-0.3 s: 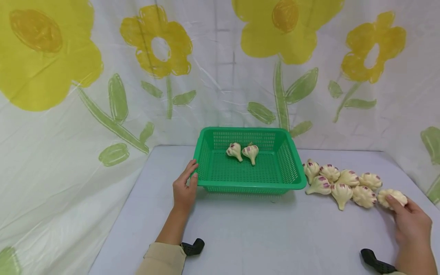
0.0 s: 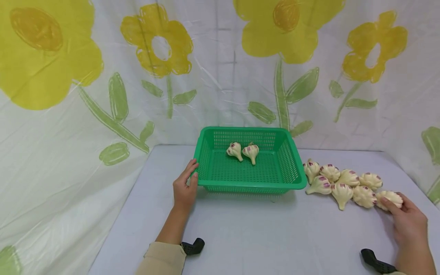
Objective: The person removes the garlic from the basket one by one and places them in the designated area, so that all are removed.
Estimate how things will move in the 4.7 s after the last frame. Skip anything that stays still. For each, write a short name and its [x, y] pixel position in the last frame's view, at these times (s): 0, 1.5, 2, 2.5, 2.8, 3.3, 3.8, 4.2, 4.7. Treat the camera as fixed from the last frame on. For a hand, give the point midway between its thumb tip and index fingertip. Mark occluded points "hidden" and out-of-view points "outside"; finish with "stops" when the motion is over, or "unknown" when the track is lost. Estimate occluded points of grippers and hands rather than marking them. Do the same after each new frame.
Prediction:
right hand: [384, 192] [388, 193] [389, 192] [388, 192] [390, 192] [397, 184] [374, 167] [340, 159] [289, 146]

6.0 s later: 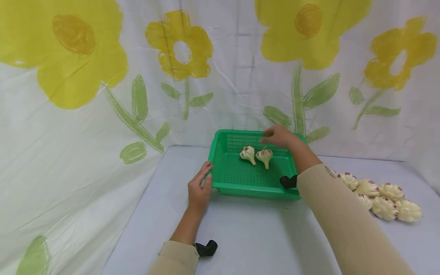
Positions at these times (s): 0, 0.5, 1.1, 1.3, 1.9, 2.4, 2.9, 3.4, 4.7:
white garlic bulb with purple marks: [265, 157] [265, 157] [263, 157] [263, 158] [263, 158] [266, 154] [273, 148] [283, 147] [348, 189]
right hand: [256, 137] [260, 147] [258, 152] [257, 152] [257, 158] [260, 154] [267, 149] [277, 146] [342, 186]

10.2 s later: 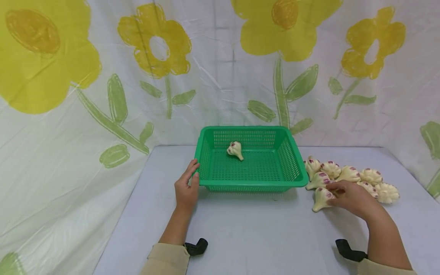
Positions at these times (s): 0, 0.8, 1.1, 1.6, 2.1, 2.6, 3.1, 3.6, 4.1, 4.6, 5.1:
white garlic bulb with purple marks: [235, 150] [235, 150] [235, 150] [235, 150] [235, 150] [235, 150] [235, 150] [236, 150] [246, 153] [248, 154] [250, 149]
right hand: [322, 196] [325, 188] [318, 174] [272, 155] [234, 145] [224, 128] [227, 142] [229, 150] [238, 149] [242, 153] [244, 150]

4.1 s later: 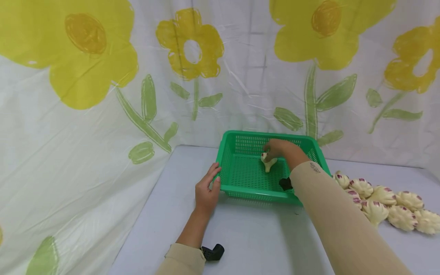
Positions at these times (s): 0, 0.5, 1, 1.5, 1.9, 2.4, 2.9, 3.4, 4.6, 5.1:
white garlic bulb with purple marks: [268, 160] [271, 161] [273, 156] [282, 148] [297, 149] [327, 164] [355, 189] [363, 194] [399, 233] [392, 232]
right hand: [260, 155] [264, 160] [266, 157] [274, 149] [289, 147] [320, 161] [347, 184] [356, 189] [389, 229] [385, 230]

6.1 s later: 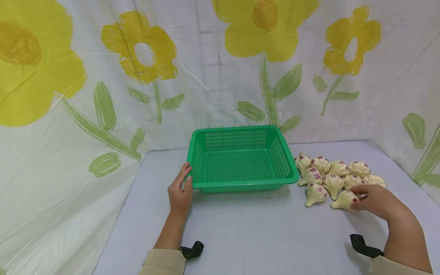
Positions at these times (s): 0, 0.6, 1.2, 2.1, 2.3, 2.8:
right hand: [346, 198] [347, 196] [345, 196] [343, 195] [343, 194] [344, 187]

